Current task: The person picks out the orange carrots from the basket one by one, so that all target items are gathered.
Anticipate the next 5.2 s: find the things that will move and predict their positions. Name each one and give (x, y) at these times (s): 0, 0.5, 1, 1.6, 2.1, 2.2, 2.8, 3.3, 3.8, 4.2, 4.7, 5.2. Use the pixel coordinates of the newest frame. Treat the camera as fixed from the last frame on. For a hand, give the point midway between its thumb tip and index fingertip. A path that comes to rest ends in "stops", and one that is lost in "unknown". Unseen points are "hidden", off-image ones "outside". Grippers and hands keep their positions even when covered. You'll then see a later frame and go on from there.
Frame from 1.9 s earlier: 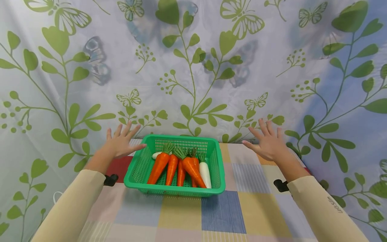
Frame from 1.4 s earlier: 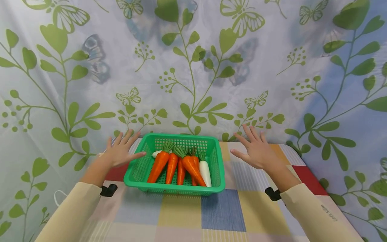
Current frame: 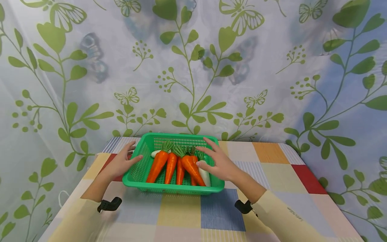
left hand: (140, 149) (138, 149) (133, 154) stops
right hand: (199, 156) (191, 155) (187, 162) (186, 165) (185, 164) (185, 165) (185, 167) (186, 168) (188, 167) (189, 164) (191, 162) (193, 157)

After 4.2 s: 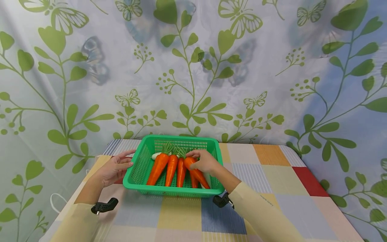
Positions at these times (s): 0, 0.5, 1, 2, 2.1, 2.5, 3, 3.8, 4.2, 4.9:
orange carrot: (196, 172) (196, 171) (198, 168) (209, 159) (211, 159) (219, 153) (233, 153) (234, 172) stops
right hand: (190, 163) (192, 161) (194, 156) (211, 147) (213, 146) (224, 140) (239, 140) (237, 160) stops

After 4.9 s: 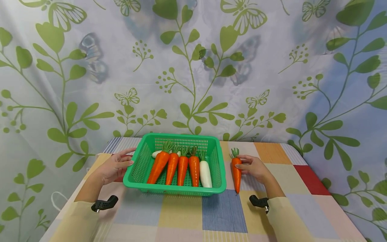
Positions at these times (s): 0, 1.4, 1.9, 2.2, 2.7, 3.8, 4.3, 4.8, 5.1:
right hand: (239, 162) (239, 161) (239, 162) (241, 161) (241, 162) (240, 162) (241, 161) (234, 146) (228, 143)

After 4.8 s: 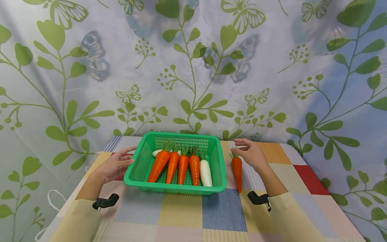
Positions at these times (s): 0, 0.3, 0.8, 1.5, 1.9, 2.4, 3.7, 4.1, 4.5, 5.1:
right hand: (235, 145) (229, 142) (215, 144) (198, 151) (193, 155) (191, 156) (194, 162) stops

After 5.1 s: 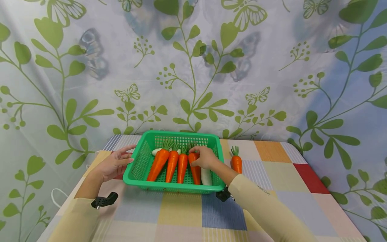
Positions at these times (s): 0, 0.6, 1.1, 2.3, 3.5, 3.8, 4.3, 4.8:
orange carrot: (195, 167) (196, 167) (196, 165) (206, 156) (234, 159) (240, 161) (249, 167) (252, 170)
right hand: (192, 160) (193, 158) (194, 154) (210, 142) (242, 145) (248, 147) (255, 154) (256, 158)

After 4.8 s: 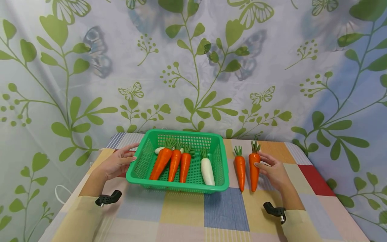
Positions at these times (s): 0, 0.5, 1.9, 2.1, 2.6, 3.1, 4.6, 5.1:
right hand: (259, 158) (259, 158) (253, 160) (253, 160) (253, 159) (254, 159) (255, 154) (243, 148)

